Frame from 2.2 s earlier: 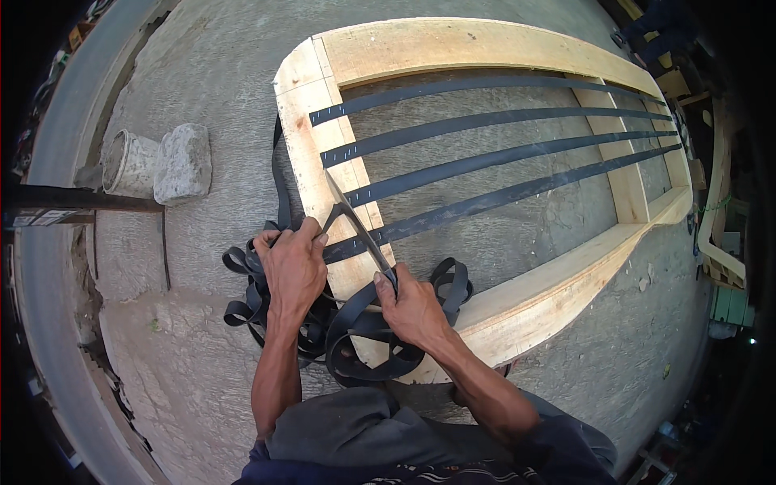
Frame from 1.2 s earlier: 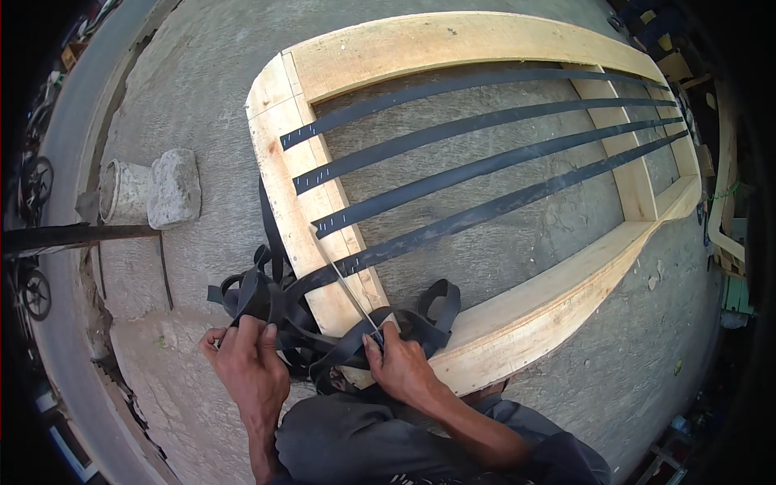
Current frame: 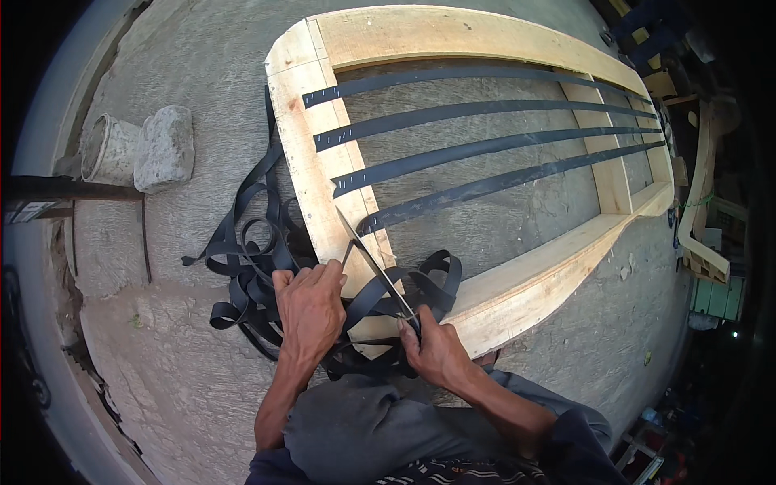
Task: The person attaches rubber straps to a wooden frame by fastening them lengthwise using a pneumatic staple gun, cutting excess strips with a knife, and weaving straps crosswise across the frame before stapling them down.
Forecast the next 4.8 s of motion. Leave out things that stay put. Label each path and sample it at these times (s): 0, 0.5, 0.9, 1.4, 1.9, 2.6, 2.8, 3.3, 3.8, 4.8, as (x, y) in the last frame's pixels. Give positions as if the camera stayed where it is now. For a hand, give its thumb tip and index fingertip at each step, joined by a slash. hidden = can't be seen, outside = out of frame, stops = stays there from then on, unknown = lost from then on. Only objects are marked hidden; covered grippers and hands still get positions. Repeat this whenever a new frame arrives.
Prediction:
long knife: (381, 273) (361, 251) (405, 233) (508, 190) (463, 236) (495, 189) (538, 173) (725, 321) (625, 463) (637, 419)
bundle of black rubber straps: (276, 279) (275, 277) (285, 300) (262, 299) (238, 281) (238, 281) (248, 281) hidden hidden outside
left hand: (340, 267)/(333, 276) (328, 264)/(321, 269) (228, 319)/(201, 302) (175, 301)/(176, 290) (339, 213)/(287, 191) (311, 211)/(287, 201) (266, 270)/(249, 257) unknown
right hand: (396, 317)/(412, 316) (386, 300)/(401, 299) (437, 298)/(456, 300) (538, 238)/(550, 244) (493, 277)/(506, 276) (527, 235)/(534, 238) (568, 225)/(573, 230) (726, 366)/(716, 382) (623, 470)/(610, 483) (636, 433)/(628, 437)

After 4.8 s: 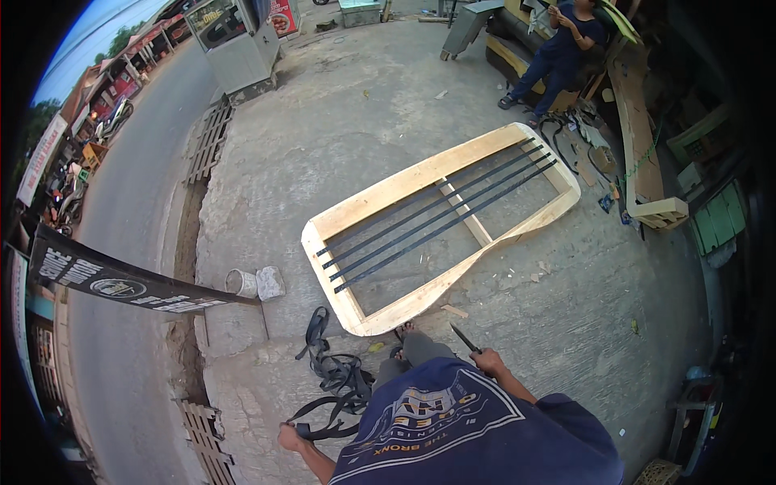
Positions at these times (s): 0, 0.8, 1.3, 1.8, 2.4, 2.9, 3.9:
long knife: (468, 342) (479, 339) (540, 373) (613, 321) (613, 280) (599, 207) (587, 183)
bundle of black rubber straps: (337, 382) (355, 360) (424, 218) (445, 217) (454, 217) (436, 229) (511, 184)
left hand: (281, 418)/(291, 419) (303, 316)/(310, 331) (330, 14)/(333, 42) unknown
right hand: (472, 350)/(478, 356) (481, 349)/(486, 355) (533, 379)/(534, 383) (608, 325)/(608, 332) (614, 283)/(616, 290) (602, 209)/(604, 214) (587, 187)/(590, 187)

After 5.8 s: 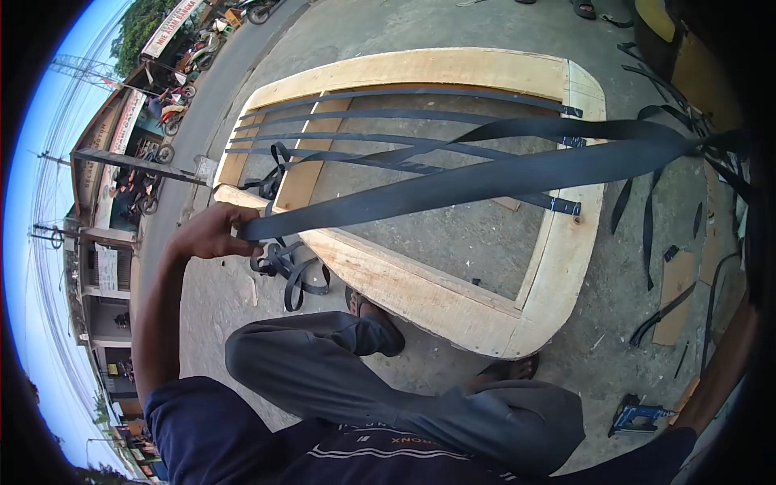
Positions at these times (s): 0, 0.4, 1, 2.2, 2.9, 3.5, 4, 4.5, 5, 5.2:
bundle of black rubber straps: (364, 200) (332, 242) (295, 220) (241, 223) (320, 212) (379, 198) (382, 200) (353, 198) (342, 202) (352, 203)
blue pneumatic staple gun: (638, 416) (638, 416) (638, 416) (638, 416) (638, 416) (638, 416) (635, 417) (635, 402) (637, 397) (635, 381)
left hand: (256, 252)/(252, 235) (270, 285)/(289, 268) (368, 153)/(373, 161) (179, 186)/(177, 180) (345, 269)/(335, 268) (488, 267)/(488, 247) (533, 237)/(525, 237) (532, 238)/(524, 237) (548, 244)/(545, 238) (536, 237)/(532, 233)

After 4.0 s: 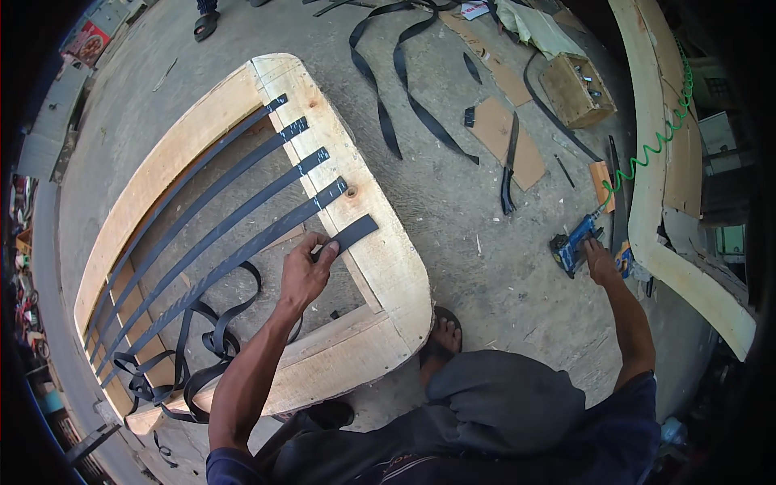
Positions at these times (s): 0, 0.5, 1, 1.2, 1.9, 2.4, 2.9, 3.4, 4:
bundle of black rubber straps: (200, 346) (185, 362) (187, 366) (190, 363) (190, 352) (190, 357) (189, 355) stops
blue pneumatic staple gun: (576, 244) (563, 238) (559, 234) (544, 233) (382, 207) (372, 218) (331, 223) (346, 230) (356, 220)
left hand: (335, 242)/(330, 247) (335, 244)/(330, 246) (351, 234)/(347, 229) (337, 239)/(333, 237) (342, 239)/(338, 235) (342, 236)/(338, 233) (341, 237)/(336, 247) (344, 237)/(338, 251) (344, 237)/(340, 253)
right hand: (589, 255)/(586, 242) (576, 268)/(571, 244) (569, 227)/(559, 209) (552, 232)/(545, 216) (424, 209)/(432, 193) (412, 213)/(427, 197) (381, 223)/(394, 205) (393, 230)/(397, 214) (397, 224)/(406, 211)

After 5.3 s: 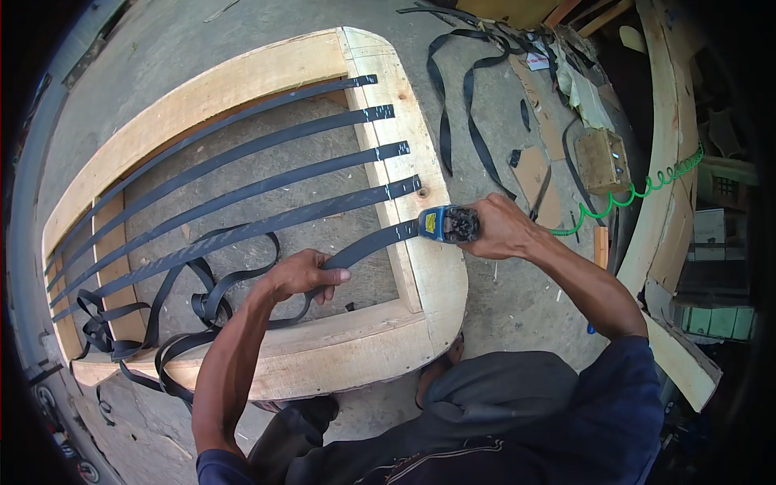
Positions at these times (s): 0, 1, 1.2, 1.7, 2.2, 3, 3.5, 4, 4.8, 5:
bundle of black rubber straps: (182, 313) hidden hidden (52, 363) (47, 348) (67, 346) (69, 345) (99, 336) (105, 334) (96, 337)
blue pneumatic staple gun: (451, 224) hidden hidden hidden (62, 413) (90, 370) stops

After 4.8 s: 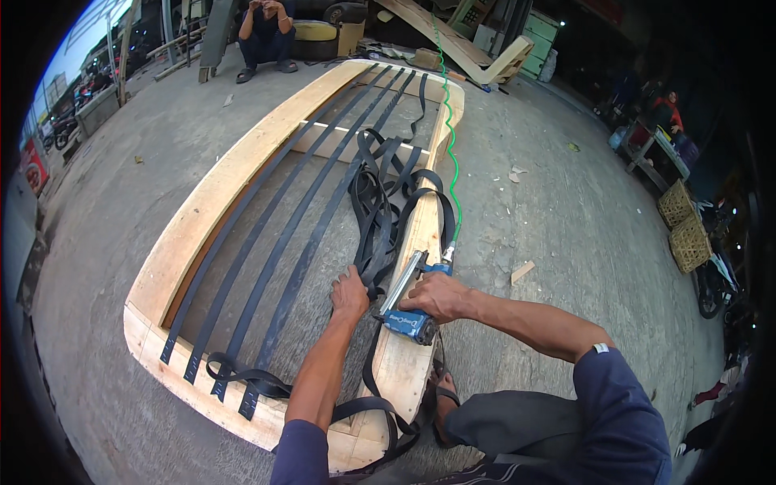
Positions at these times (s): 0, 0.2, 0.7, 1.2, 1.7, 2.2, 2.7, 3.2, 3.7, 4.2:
bundle of black rubber straps: (382, 212) (381, 212) (386, 219) (333, 274) (334, 272) (345, 264) (357, 240) (328, 271) (293, 294) (272, 310)
blue pneumatic staple gun: (412, 310) (410, 309) (412, 314) (412, 304) (409, 276) (425, 266) (416, 274) (358, 329) (290, 410) (287, 411)
left hand: (366, 291)/(351, 270) (370, 279)/(363, 265) (332, 262)/(334, 271) (267, 473)/(275, 484) (276, 477)/outside (258, 470)/(268, 483) (250, 477)/outside (255, 461)/(271, 472) (260, 460)/(277, 468) (258, 459)/(277, 461)
right hand: (425, 313)/(402, 304) (421, 309)/(400, 302) (419, 317)/(398, 310) (428, 301)/(406, 294) (424, 272)/(402, 273) (432, 264)/(413, 257) (429, 270)/(411, 266) (369, 334)/(344, 320) (298, 407)/(278, 398) (296, 409)/(275, 402)

